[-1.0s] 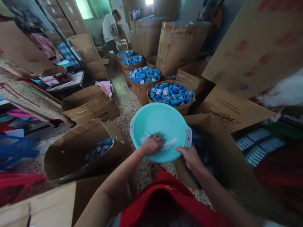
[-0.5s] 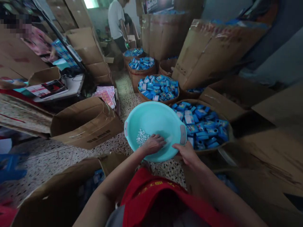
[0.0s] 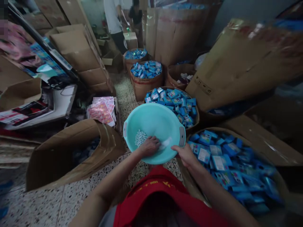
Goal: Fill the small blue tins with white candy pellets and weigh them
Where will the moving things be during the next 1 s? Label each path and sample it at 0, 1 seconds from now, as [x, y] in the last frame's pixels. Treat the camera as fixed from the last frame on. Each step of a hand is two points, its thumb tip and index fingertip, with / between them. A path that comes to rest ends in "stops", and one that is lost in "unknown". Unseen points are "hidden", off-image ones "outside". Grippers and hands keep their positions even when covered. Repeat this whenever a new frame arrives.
turquoise plastic basin: [154, 133] [126, 74]
left hand: [158, 148]/[157, 146] [126, 86]/[126, 86]
right hand: [171, 146]/[172, 144] [132, 74]/[133, 76]

